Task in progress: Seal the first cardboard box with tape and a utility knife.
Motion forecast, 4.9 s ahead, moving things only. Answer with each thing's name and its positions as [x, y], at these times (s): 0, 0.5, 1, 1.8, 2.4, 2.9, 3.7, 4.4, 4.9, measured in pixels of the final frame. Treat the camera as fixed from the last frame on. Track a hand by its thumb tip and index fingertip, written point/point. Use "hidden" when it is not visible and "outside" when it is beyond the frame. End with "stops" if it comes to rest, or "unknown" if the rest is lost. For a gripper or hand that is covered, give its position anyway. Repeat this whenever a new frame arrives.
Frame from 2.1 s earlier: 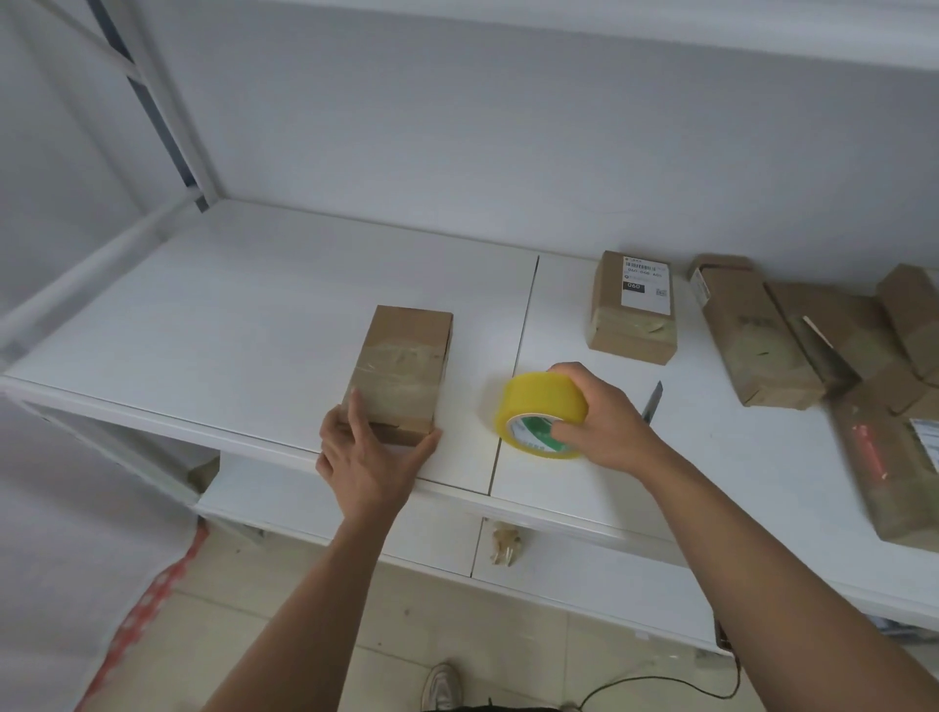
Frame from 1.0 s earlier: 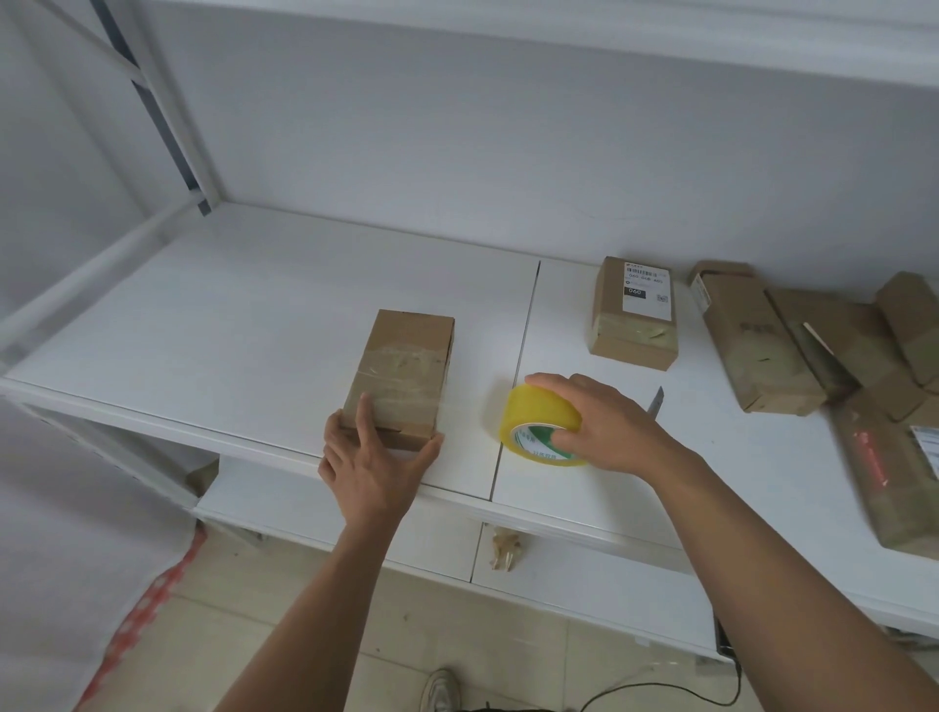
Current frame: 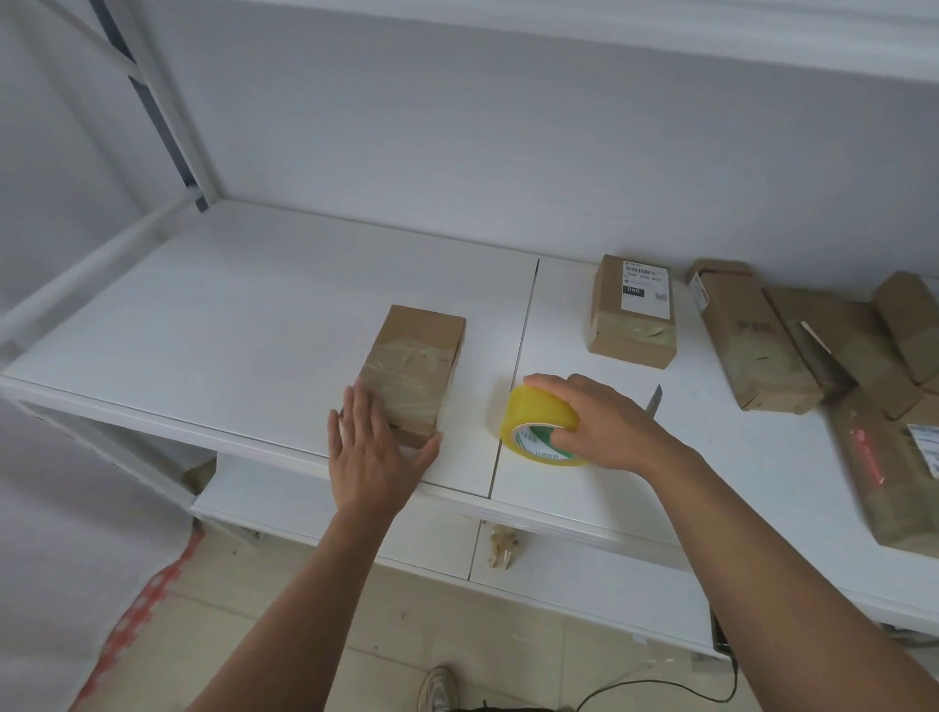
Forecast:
yellow roll of packing tape: [546, 424] [548, 423] [550, 425] [555, 425] [553, 425] [553, 425] [553, 425] [546, 422] [586, 425]
slim metal utility knife: [651, 407] [651, 407] [651, 407] [651, 407] [650, 407] [584, 297] [486, 308] [583, 369] [602, 373]
left hand: [437, 432]/[365, 393] [440, 434]/[377, 389] [435, 428]/[424, 397] [442, 419]/[446, 389] [444, 420]/[444, 390] [437, 434]/[419, 394] [436, 433]/[433, 393] [429, 420]/[421, 398] [431, 416]/[424, 389]
right hand: [553, 429]/[526, 374] [554, 429]/[532, 370] [558, 429]/[535, 370] [563, 446]/[572, 379] [640, 429]/[644, 407] [576, 307]/[576, 294] [482, 311]/[469, 322] [578, 369]/[560, 365] [594, 373]/[577, 374]

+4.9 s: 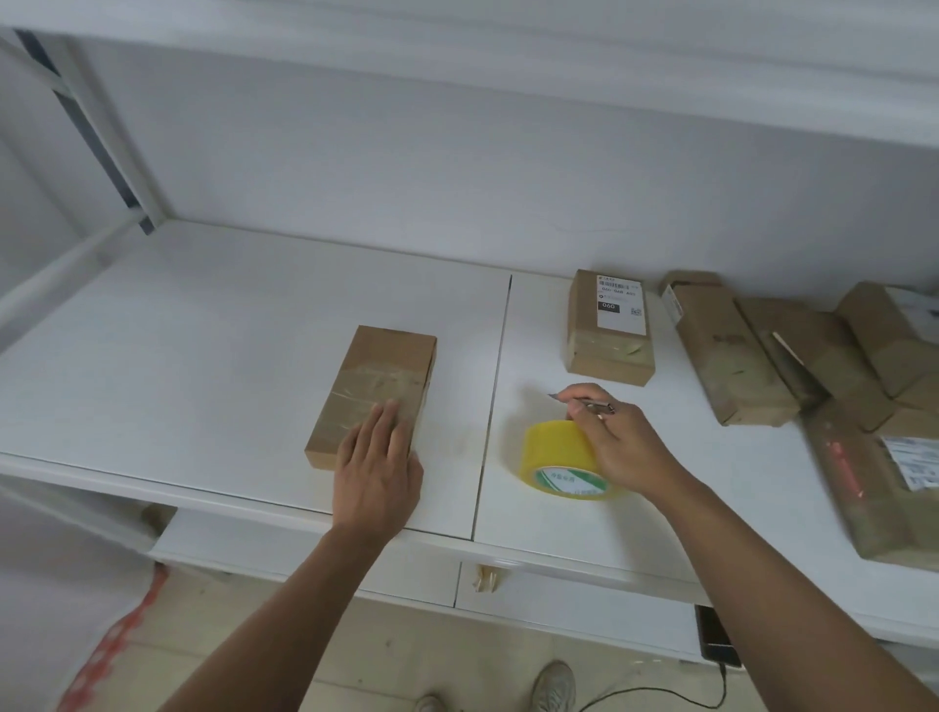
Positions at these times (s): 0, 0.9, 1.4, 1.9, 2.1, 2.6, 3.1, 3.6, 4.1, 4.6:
slim metal utility knife: [584, 404] [473, 366] [467, 382] [462, 386] [461, 385] [489, 359] [483, 387] stops
left hand: [406, 453]/[397, 424] [417, 456]/[405, 428] [419, 459]/[409, 439] stops
right hand: [575, 403]/[557, 404] [472, 366]/[456, 378] [466, 379]/[454, 397] [456, 384]/[449, 402] [456, 385]/[449, 402] [492, 371]/[476, 350] [478, 399]/[479, 377] [448, 435]/[457, 441] [449, 442]/[459, 449] [449, 444]/[460, 451]

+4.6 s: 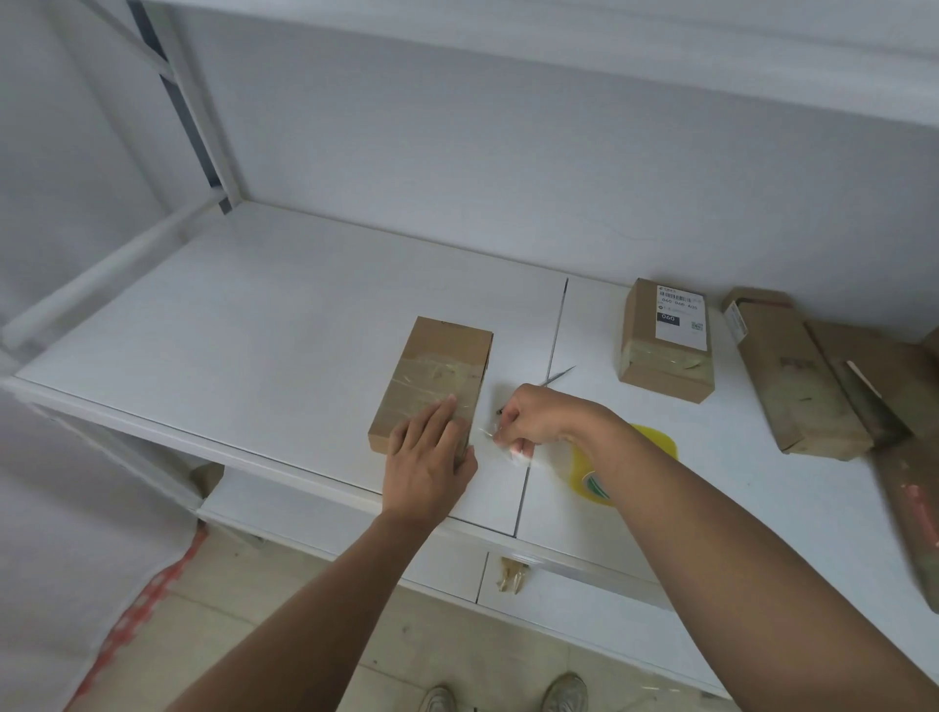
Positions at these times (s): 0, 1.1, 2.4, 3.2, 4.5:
yellow roll of packing tape: [622, 465] [622, 465] [622, 465] [657, 492] [799, 548]
left hand: [463, 448]/[458, 432] [463, 449]/[457, 433] [580, 425]/[582, 438] [570, 474]/[529, 462] [475, 439]/[428, 408]
right hand: [499, 440]/[509, 448] [529, 415]/[536, 428] [646, 434]/[647, 404] [677, 468]/[677, 463] [695, 441]/[694, 442]

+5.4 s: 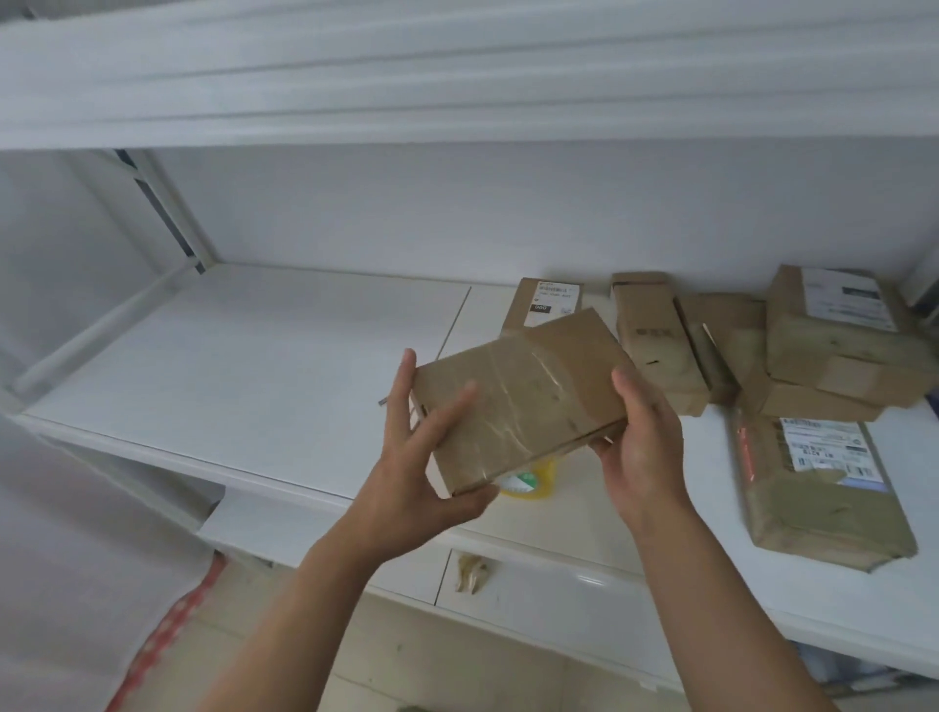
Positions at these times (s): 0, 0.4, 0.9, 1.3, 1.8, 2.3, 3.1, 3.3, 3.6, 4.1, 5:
flat cardboard box with label across one end: [524, 399] [565, 430] [653, 479] [637, 455] [641, 473] [626, 495] [547, 512] [529, 506] [525, 509] [477, 483] [155, 351]
left hand: [498, 496]/[474, 381] [495, 415]/[487, 386] [598, 447]/[595, 421] [534, 388]/[586, 399] [545, 401]/[590, 414] [546, 420]/[582, 434] [505, 351]/[518, 380] [576, 437]/[528, 372] [575, 485]/[502, 354] [484, 392]/[475, 376] [197, 390]/[189, 361]
right hand: [614, 375]/[613, 365] [645, 431]/[650, 433] [595, 399]/[607, 369] [564, 372]/[572, 341] [580, 355]/[593, 388] [571, 366]/[580, 424] [583, 374]/[564, 390] [606, 387]/[579, 391] [606, 398]/[581, 396] [568, 403]/[544, 396] [277, 361]/[277, 354]

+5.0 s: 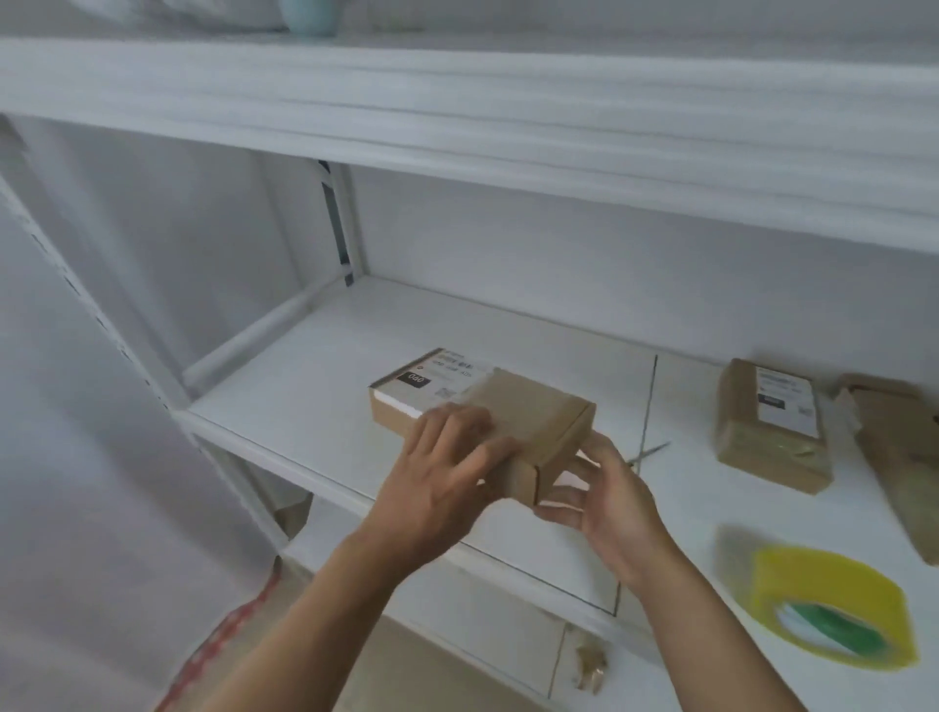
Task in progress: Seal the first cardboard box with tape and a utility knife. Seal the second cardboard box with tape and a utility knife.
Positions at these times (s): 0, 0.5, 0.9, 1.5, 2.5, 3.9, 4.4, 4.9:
flat cardboard box with label across one end: [483, 417] [405, 426] [364, 403] [344, 360] [370, 307] [392, 286] stops
left hand: [513, 469]/[507, 432] [335, 401]/[312, 389] [289, 393]/[289, 400] [285, 363]/[277, 358] [262, 360]/[268, 343] [356, 389]/[371, 370] [563, 513]/[574, 475] [686, 488]/[689, 463]
right hand: [572, 438]/[557, 425] [457, 416]/[458, 417] [417, 413]/[422, 409] [372, 381]/[365, 395] [324, 331]/[352, 310] [411, 374]/[427, 375] [635, 483]/[636, 483] [824, 512]/[823, 509]

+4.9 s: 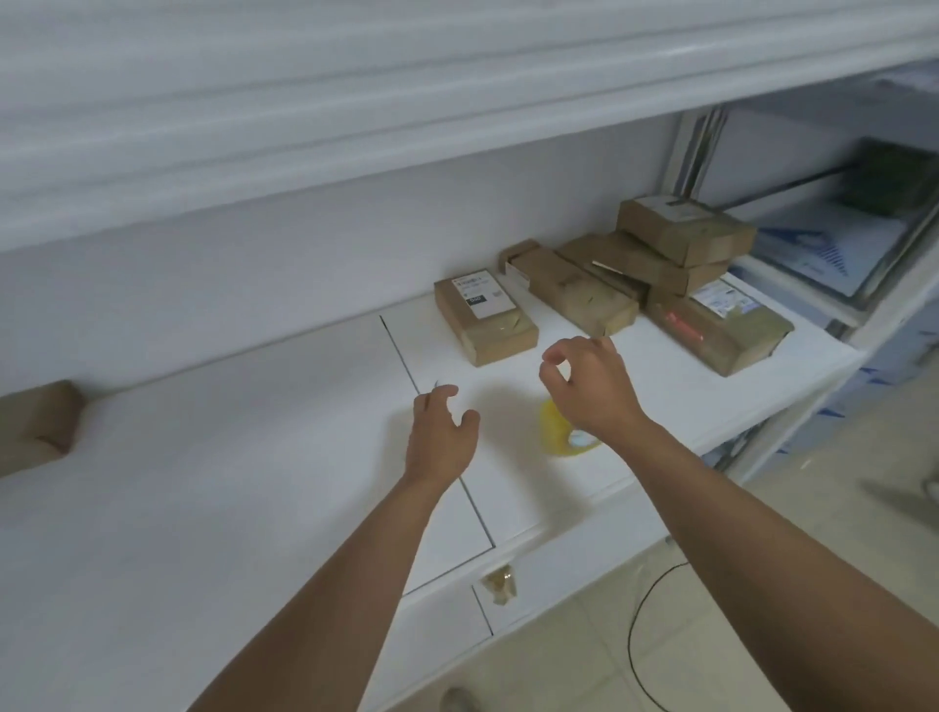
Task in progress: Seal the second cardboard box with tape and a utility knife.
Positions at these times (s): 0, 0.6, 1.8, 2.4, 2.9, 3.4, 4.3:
small cardboard box with corner label: [486, 316] [486, 316] [388, 437] [414, 514] [404, 457] [421, 458] [436, 447]
left hand: [468, 412]/[457, 391] [494, 363]/[459, 349] [437, 482]/[338, 507] [456, 545]/[368, 586] [429, 493]/[362, 507] [460, 477]/[402, 503] [496, 451]/[507, 451]
right hand: [549, 363]/[546, 360] [525, 328]/[540, 307] [437, 461]/[459, 454] [458, 526]/[480, 522] [499, 434]/[496, 431] [533, 399]/[535, 389] [552, 399]/[546, 393]

